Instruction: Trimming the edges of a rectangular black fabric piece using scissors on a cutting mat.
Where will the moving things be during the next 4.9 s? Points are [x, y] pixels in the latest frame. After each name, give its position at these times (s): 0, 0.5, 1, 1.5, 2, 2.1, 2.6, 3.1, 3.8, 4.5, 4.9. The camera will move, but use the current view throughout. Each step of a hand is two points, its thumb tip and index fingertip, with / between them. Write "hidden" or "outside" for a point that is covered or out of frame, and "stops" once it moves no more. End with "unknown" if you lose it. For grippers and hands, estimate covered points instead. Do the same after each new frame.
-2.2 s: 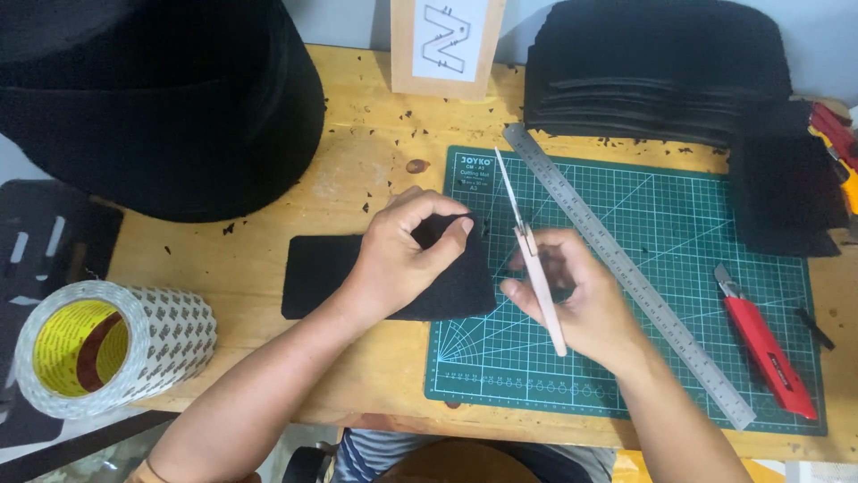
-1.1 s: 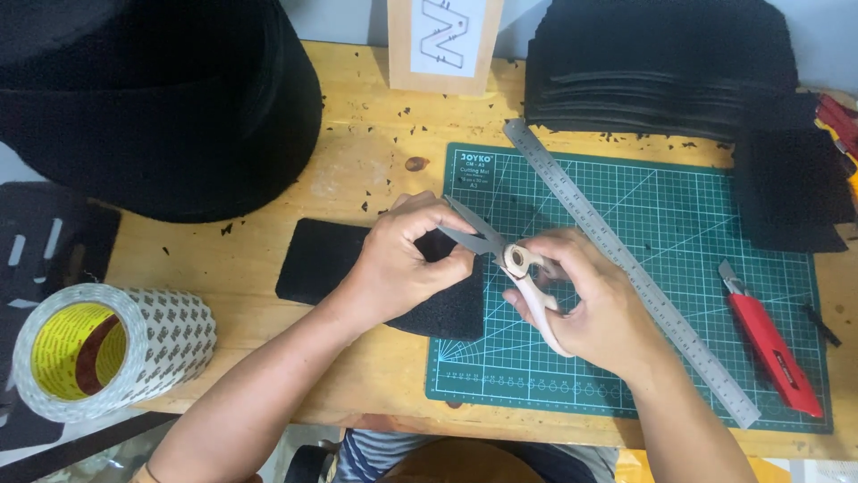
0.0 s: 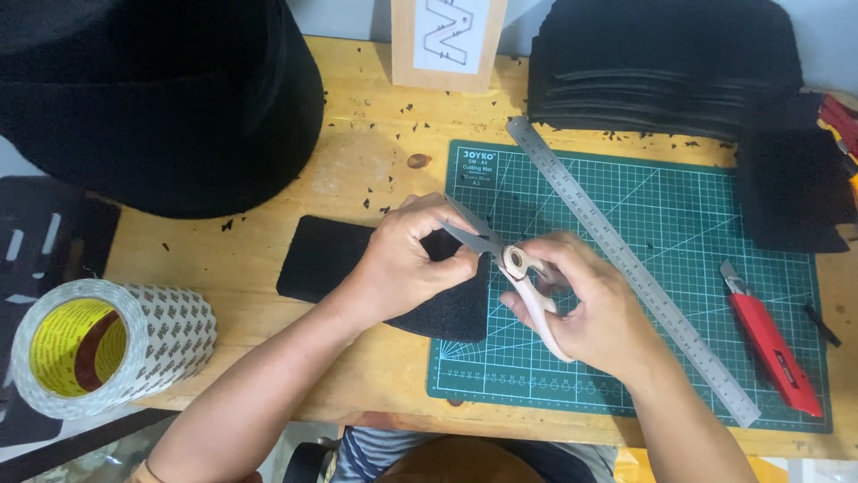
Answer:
black rectangular fabric piece: [402, 284] [404, 287] [404, 290] [406, 292] [406, 294] [406, 294] [409, 298] [407, 299] [406, 296] [405, 297] [419, 291]
scissors with pale pink handles: [515, 267] [514, 272] [515, 274] [515, 276] [516, 278] [517, 278] [526, 285] [527, 285] [517, 278] [515, 277] [566, 228]
left hand: [482, 248]/[484, 238] [481, 259]/[485, 248] [483, 259]/[489, 252] [485, 261]/[491, 255] [486, 262]/[492, 255] [487, 261]/[491, 257] [489, 259]/[493, 258] [487, 252]/[491, 255] [484, 266]/[491, 258] [488, 267]/[496, 256] [480, 236]/[485, 234]
right hand: [507, 302]/[516, 255] [505, 315]/[512, 259] [507, 325]/[510, 265] [510, 331]/[513, 267] [509, 331]/[510, 271] [508, 333]/[511, 272] [517, 342]/[507, 283] [523, 340]/[513, 281] [509, 332]/[517, 270] [505, 334]/[510, 272] [540, 277]/[550, 238]

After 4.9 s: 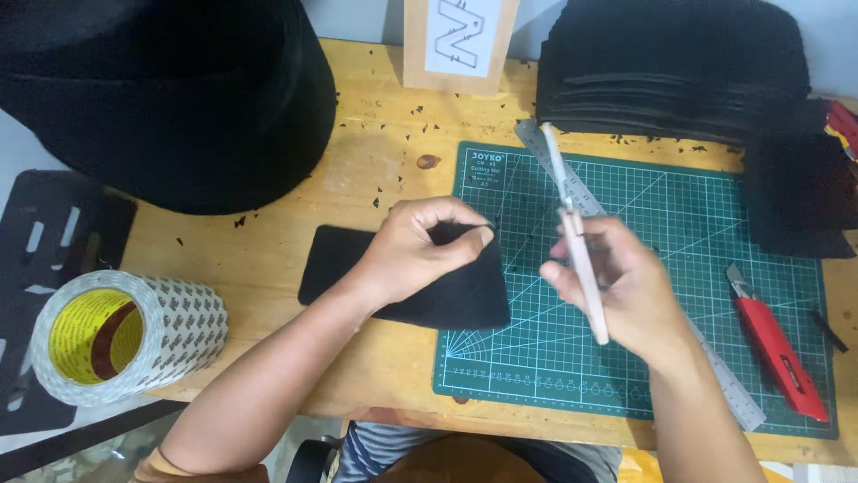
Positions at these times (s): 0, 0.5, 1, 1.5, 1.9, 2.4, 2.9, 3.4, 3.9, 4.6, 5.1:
black rectangular fabric piece: [426, 287] [425, 270] [428, 262] [430, 250] [433, 252] [448, 242] [452, 231] [464, 266] [456, 292] [471, 337] [472, 343]
scissors with pale pink handles: [572, 228] [569, 241] [580, 227] [561, 233] [591, 220] [596, 222] [576, 216] [592, 220] [610, 211] [612, 220] [600, 222]
left hand: [488, 235]/[493, 232] [466, 196]/[471, 182] [418, 155]/[424, 143] [415, 161]/[412, 138] [417, 159]/[417, 135] [401, 153]/[404, 135] [411, 151]/[404, 129] [433, 183]/[434, 164] [463, 202]/[473, 184] [500, 246]/[481, 231] [505, 251]/[511, 232]
right hand: [546, 276]/[556, 238] [561, 275]/[598, 229] [558, 263]/[595, 232] [542, 266]/[574, 232] [554, 248]/[592, 222] [556, 251]/[591, 226] [537, 247]/[571, 221] [551, 248]/[580, 217] [565, 245]/[595, 198] [556, 258]/[583, 217] [548, 262]/[577, 215]

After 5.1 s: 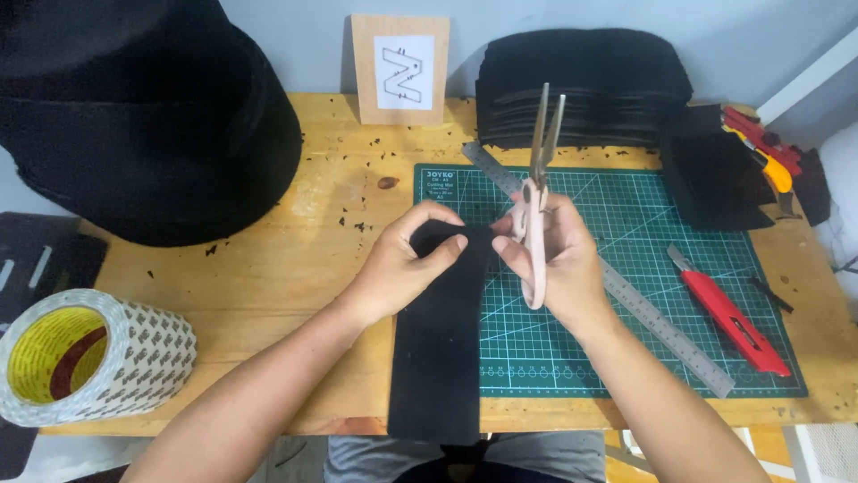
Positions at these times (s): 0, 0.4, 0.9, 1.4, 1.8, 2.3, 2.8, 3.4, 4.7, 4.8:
black rectangular fabric piece: [438, 331] [435, 339] [400, 315] [396, 314] [395, 314] [395, 318] [397, 319] [424, 306] [422, 321] [418, 321]
scissors with pale pink handles: [535, 200] [517, 211] [510, 223] [495, 243] [492, 245] [490, 245] [488, 246] [514, 224] [477, 241] [479, 241]
left hand: [458, 240]/[461, 221] [470, 252]/[470, 228] [437, 217]/[434, 198] [434, 227]/[438, 207] [437, 235]/[440, 216] [439, 234]/[442, 218] [442, 231]/[442, 219] [427, 197]/[427, 184] [459, 235]/[453, 210] [454, 227]/[454, 216]
right hand: [497, 243]/[515, 198] [488, 252]/[501, 211] [492, 257]/[508, 204] [492, 278]/[491, 222] [494, 279]/[493, 220] [494, 275]/[492, 224] [490, 279]/[487, 235] [487, 270]/[489, 221] [471, 280]/[472, 246] [470, 282]/[470, 247]

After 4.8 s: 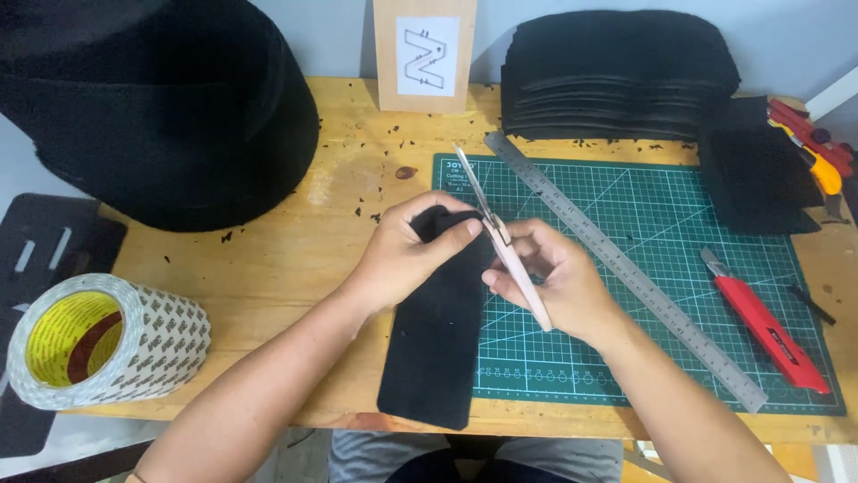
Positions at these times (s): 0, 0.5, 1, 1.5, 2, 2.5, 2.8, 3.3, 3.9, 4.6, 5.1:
black rectangular fabric piece: [436, 319] [417, 307] [411, 310] [409, 311] [405, 316] [406, 316] [410, 321] [412, 326] [413, 323] [449, 248] [480, 215]
scissors with pale pink handles: [501, 237] [523, 234] [516, 244] [515, 247] [511, 251] [512, 250] [523, 255] [519, 261] [516, 254] [510, 236] [551, 201]
left hand: [477, 222]/[477, 211] [469, 219]/[473, 212] [473, 239]/[482, 225] [473, 241]/[480, 229] [473, 236]/[480, 228] [474, 232]/[479, 229] [478, 236]/[485, 235] [479, 236]/[485, 234] [478, 234]/[483, 230] [387, 144]/[401, 134] [443, 208]/[442, 198]
right hand: [490, 281]/[492, 243] [520, 274]/[526, 212] [532, 279]/[523, 216] [535, 280]/[520, 221] [508, 289]/[505, 236] [511, 288]/[510, 247] [516, 304]/[502, 264] [518, 310]/[507, 264] [517, 304]/[513, 261] [497, 282]/[507, 234] [523, 239]/[544, 201]

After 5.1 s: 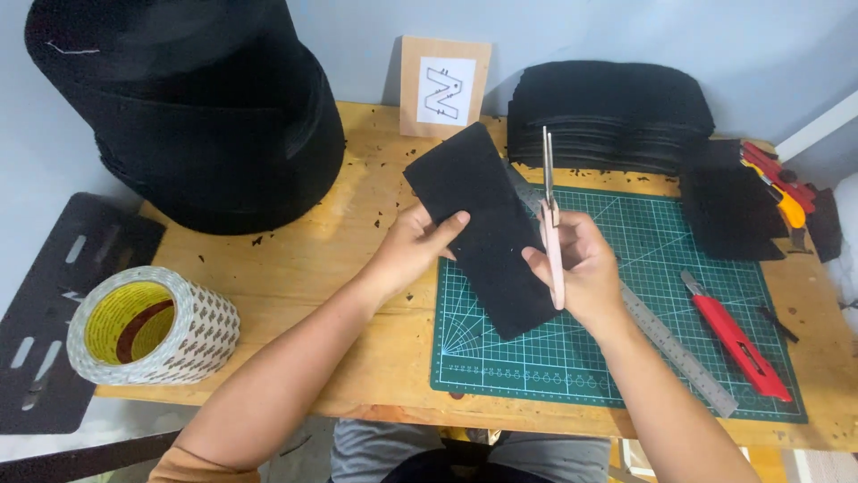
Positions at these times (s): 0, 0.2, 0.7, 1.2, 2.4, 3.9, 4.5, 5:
black rectangular fabric piece: [488, 231] [468, 204] [470, 202] [458, 192] [472, 184] [429, 238] [428, 251] [405, 229]
scissors with pale pink handles: [551, 221] [542, 224] [547, 220] [555, 217] [638, 193] [528, 197] [517, 201] [513, 222]
left hand: [456, 223]/[455, 215] [446, 189]/[447, 182] [465, 215]/[459, 197] [443, 192]/[444, 182] [427, 176]/[422, 158] [440, 180]/[447, 172] [429, 176]/[436, 164] [365, 150]/[375, 141]
right hand: [525, 253]/[545, 221] [519, 259]/[540, 225] [528, 248]/[554, 213] [533, 244]/[563, 207] [577, 218]/[615, 201] [501, 238]/[516, 208] [490, 242]/[505, 209] [512, 260]/[537, 240]

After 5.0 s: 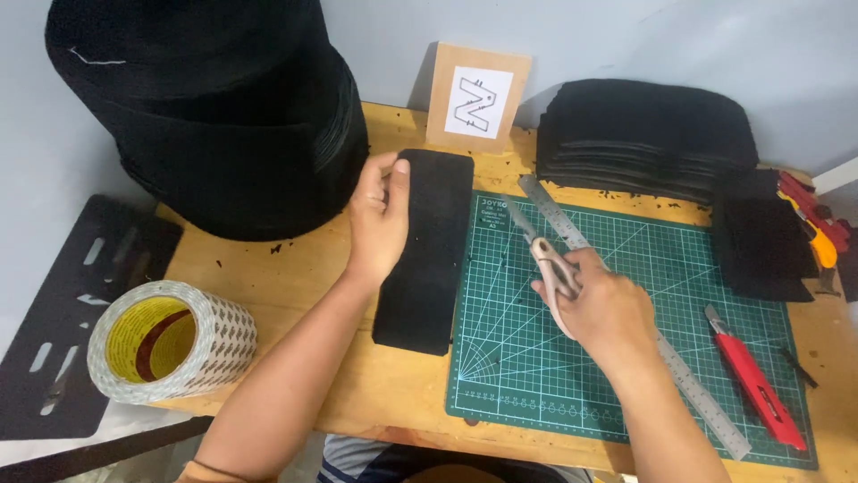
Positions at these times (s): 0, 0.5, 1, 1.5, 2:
black rectangular fabric piece: [429, 251] [441, 250] [453, 249] [522, 207] [617, 188]
scissors with pale pink handles: [544, 256] [530, 262] [550, 281] stops
left hand: [394, 167]/[405, 158] [393, 168]/[404, 159] [397, 176]/[403, 170] [426, 180]/[414, 168] [513, 194]/[506, 190]
right hand: [536, 289]/[563, 268] [545, 307]/[556, 272] [500, 295]/[533, 239] [606, 233]/[612, 222] [716, 194]/[725, 179]

